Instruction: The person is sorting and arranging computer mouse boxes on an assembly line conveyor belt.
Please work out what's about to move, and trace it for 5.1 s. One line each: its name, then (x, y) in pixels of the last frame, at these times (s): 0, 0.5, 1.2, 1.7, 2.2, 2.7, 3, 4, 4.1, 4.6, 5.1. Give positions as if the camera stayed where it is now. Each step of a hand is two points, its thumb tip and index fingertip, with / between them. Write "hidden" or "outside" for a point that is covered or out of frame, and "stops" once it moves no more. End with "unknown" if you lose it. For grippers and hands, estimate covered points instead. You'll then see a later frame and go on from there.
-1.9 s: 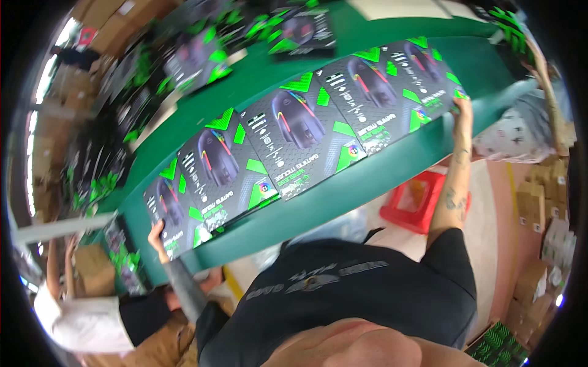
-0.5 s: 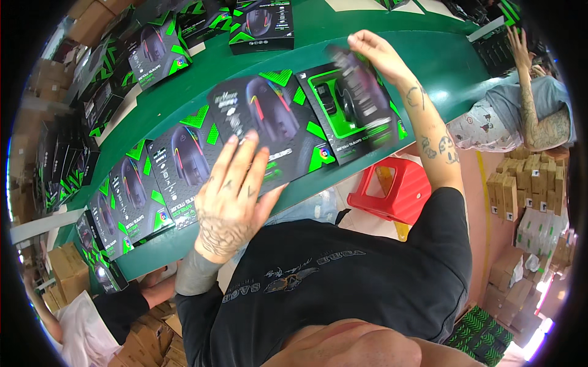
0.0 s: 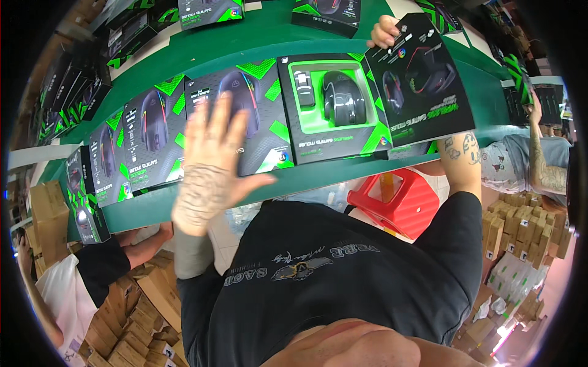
black and green mouse box: (108, 161) (108, 161) (108, 161) (108, 161) (234, 75) (271, 56) (312, 87) (163, 195) (156, 200) (184, 81) (85, 139)
black and green mouse box: (154, 136) (154, 136) (219, 103) (276, 77) (318, 108) (355, 120) (378, 197) (221, 180) (216, 186) (245, 64) (101, 75)
black and green mouse box: (241, 119) (237, 138) (316, 109) (366, 121) (366, 121) (366, 121) (366, 121) (303, 167) (300, 177) (323, 63) (182, 8)
black and green mouse box: (333, 106) (332, 105) (394, 135) (428, 157) (428, 157) (428, 157) (428, 157) (377, 159) (378, 168) (396, 71) outside
black and green mouse box: (413, 150) (413, 150) (413, 150) (413, 150) hidden hidden hidden (430, 152) (437, 160) (452, 82) outside
black and green mouse box: hidden hidden hidden hidden hidden hidden hidden hidden hidden (420, 193) (388, 129)
left hand: (267, 173)/(243, 107) (242, 199)/(221, 151) (243, 163)/(220, 93) (247, 120)/(230, 76) (218, 116)/(195, 58) (237, 80)/(189, 18) (365, 163)/(404, 138) (151, 215)/(150, 200) (148, 223)/(144, 209) (134, 102)/(122, 102) (313, 179)/(303, 139)
right hand: (393, 30)/(391, 45) (352, 15)/(343, 18) (402, 48)/(401, 50) (340, 45)/(339, 15) (417, 67)/(409, 76) (444, 121)/(438, 105) (459, 164)/(467, 136) (446, 151)/(444, 138) (453, 164)/(454, 146) (486, 97)/(490, 95) (365, 97)/(367, 91)

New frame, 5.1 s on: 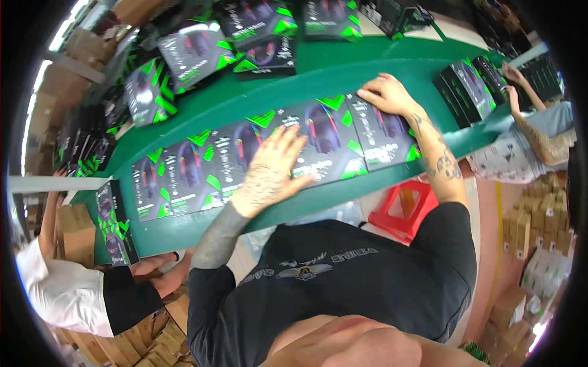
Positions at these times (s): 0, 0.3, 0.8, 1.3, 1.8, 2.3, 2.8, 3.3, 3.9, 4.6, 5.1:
black and green mouse box: (152, 185) (152, 185) (152, 185) (152, 185) (152, 185) (152, 185) (152, 185) (152, 185) (152, 185) (125, 196) (128, 199)
black and green mouse box: (193, 172) (193, 172) (193, 172) (193, 172) (193, 172) (193, 172) (193, 172) (158, 175) (142, 185) (160, 173) hidden
black and green mouse box: (246, 151) (246, 151) (246, 151) (246, 151) (246, 151) (246, 151) (186, 153) (188, 153) (161, 212) stops
black and green mouse box: (322, 139) (322, 139) (322, 139) (322, 139) (254, 116) (263, 112) (224, 133) (224, 133) (224, 133) hidden hidden
black and green mouse box: (386, 128) (360, 98) (355, 94) (332, 92) (336, 90) (277, 114) (171, 176) (171, 176) hidden hidden hidden
left hand: (312, 178)/(302, 139) (309, 166)/(293, 117) (336, 159)/(338, 116) (271, 170)/(241, 121) (267, 177)/(258, 134) (269, 194)/(258, 150) (218, 196)/(192, 171) (171, 218)/(142, 196) (173, 215)/(123, 251) (124, 226)/(110, 231) (148, 217)/(129, 211)
right hand: (363, 97)/(365, 91) (356, 47)/(357, 52) (340, 54)/(340, 47) (322, 48)/(321, 38) (354, 13)/(345, 18) (291, 15)/(303, 31) (220, 69)/(180, 69) (186, 67)/(200, 67) (139, 118)/(137, 123) (139, 125)/(145, 117) (241, 29)/(227, 14)

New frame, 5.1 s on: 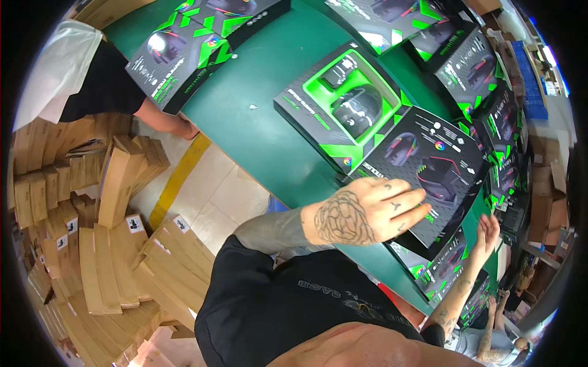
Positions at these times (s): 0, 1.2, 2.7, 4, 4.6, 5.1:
black and green mouse box: (342, 106) (379, 92) outside hidden hidden hidden
black and green mouse box: hidden (399, 165) (435, 43) stops
black and green mouse box: (432, 261) (424, 231) (492, 115) stops
black and green mouse box: hidden (439, 267) (488, 151) stops
black and green mouse box: hidden (446, 288) (506, 207) (506, 207) (506, 207) hidden
black and green mouse box: hidden hidden hidden (448, 241) (344, 115) (442, 212)
black and green mouse box: hidden hidden hidden (460, 274) (437, 228) (437, 228)
black and green mouse box: hidden hidden hidden (472, 303) (460, 276) (460, 276)
black and green mouse box: hidden hidden hidden (479, 316) (466, 294) (469, 292)
left hand: (402, 217)/(426, 205) (283, 62)/(278, 24) outside (426, 219)/(425, 198) (299, 105)/(314, 94) (413, 288)/(445, 269)
right hand: (482, 227)/(491, 214) (443, 302)/(453, 295) (459, 244)/(460, 242) (461, 315)/(463, 309) (463, 292)/(471, 283) (494, 279)/(487, 279)

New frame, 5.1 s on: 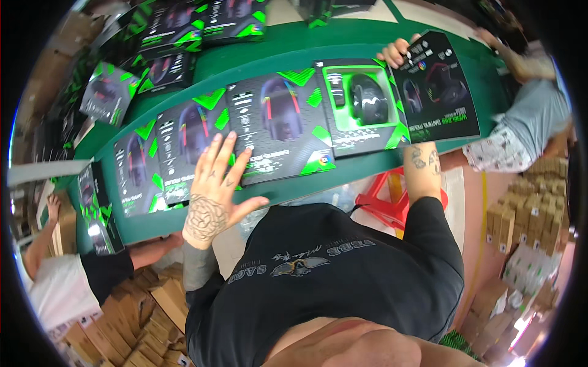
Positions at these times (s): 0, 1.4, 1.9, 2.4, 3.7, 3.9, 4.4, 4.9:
black and green mouse box: (138, 170) (138, 170) (147, 164) (144, 168) outside hidden hidden hidden
black and green mouse box: (195, 145) (186, 139) (203, 141) (253, 113) outside outside hidden hidden
black and green mouse box: (280, 124) (280, 124) (280, 124) hidden outside hidden hidden hidden
black and green mouse box: (361, 106) (294, 120) hidden hidden (498, 14) hidden hidden hidden
left hand: (259, 193)/(248, 147) (209, 194)/(178, 165) (159, 208)/(123, 176) (205, 184)/(189, 166) (121, 18)/(130, 5) (218, 89)/(220, 74) (284, 177)/(290, 125) (336, 187)/(312, 113)
right hand: (425, 46)/(415, 57) (273, 58)/(228, 41) (223, 77)/(245, 64) (239, 65)/(234, 73) (497, 61)/(492, 58) (435, 75)/(436, 70) (403, 58)/(398, 68) (376, 62)/(368, 48)

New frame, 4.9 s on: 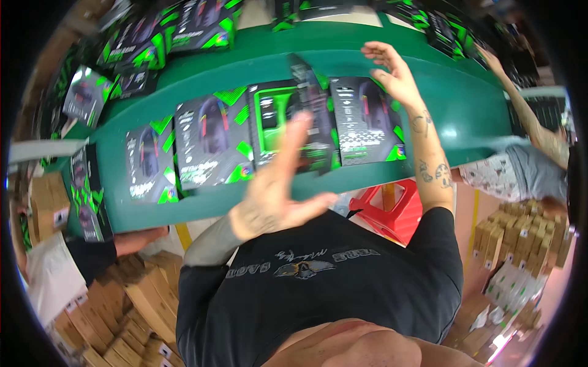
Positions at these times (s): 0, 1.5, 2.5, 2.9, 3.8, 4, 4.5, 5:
black and green mouse box: (152, 161) (157, 162) (147, 163) (115, 182) (165, 153) (136, 149) hidden hidden
black and green mouse box: (214, 138) (199, 141) (189, 147) (189, 147) (220, 136) (200, 124) hidden hidden
black and green mouse box: (292, 124) (291, 124) (291, 124) (291, 124) (304, 120) (309, 113) (90, 53) (90, 53)
black and green mouse box: (369, 119) (369, 119) (384, 114) (383, 115) (352, 121) (363, 126) (149, 19) (150, 23)
left hand: (327, 195)/(307, 123) (169, 203)/(131, 178) (165, 180)/(138, 177) (144, 190)/(132, 176) (149, 170)/(139, 151) (116, 176)/(105, 147) (42, 103)/(37, 102) (117, 74)/(116, 100)
right hand: (374, 67)/(367, 52) (230, 74)/(230, 74) (384, 77)/(391, 62) (385, 80)/(393, 72) (414, 120)/(413, 110) (421, 118)/(423, 101) (185, 10)/outside (326, 119)/(333, 96)

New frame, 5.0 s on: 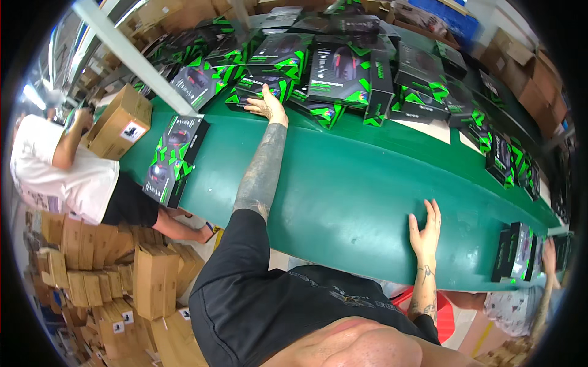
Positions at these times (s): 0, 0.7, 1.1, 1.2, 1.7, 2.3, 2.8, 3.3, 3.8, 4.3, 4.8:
black and green mouse box: hidden (514, 240) (494, 233) (494, 234) (380, 185) (321, 176) (350, 171) stops
black and green mouse box: hidden (499, 245) (476, 239) (476, 241) (369, 206) (369, 206) (382, 203) (385, 208) (340, 192) (351, 185) (351, 185)
black and green mouse box: hidden (534, 245) (521, 242) (521, 242) (445, 240) (468, 232) (471, 238) (484, 252) (445, 227) stops
left hand: (264, 83)/(246, 101) (357, 169)/(365, 147) (350, 170)/(353, 152) (357, 172)/(360, 153) (342, 190)/(331, 159) (285, 186)/(274, 159) (357, 243)/(378, 205) (349, 243)/(371, 209) (298, 226)/(320, 201) (356, 248)/(378, 215) (364, 250)/(381, 217)
right hand: (414, 216)/(426, 200) (455, 224)/(461, 220) (524, 256)/(523, 257) (523, 258)/(522, 256) (459, 253)/(468, 240) (475, 259)/(482, 245) (462, 252)/(485, 231) (489, 254)/(502, 246) (446, 232)/(472, 220) (441, 229)/(468, 207) (489, 192)/(481, 191)

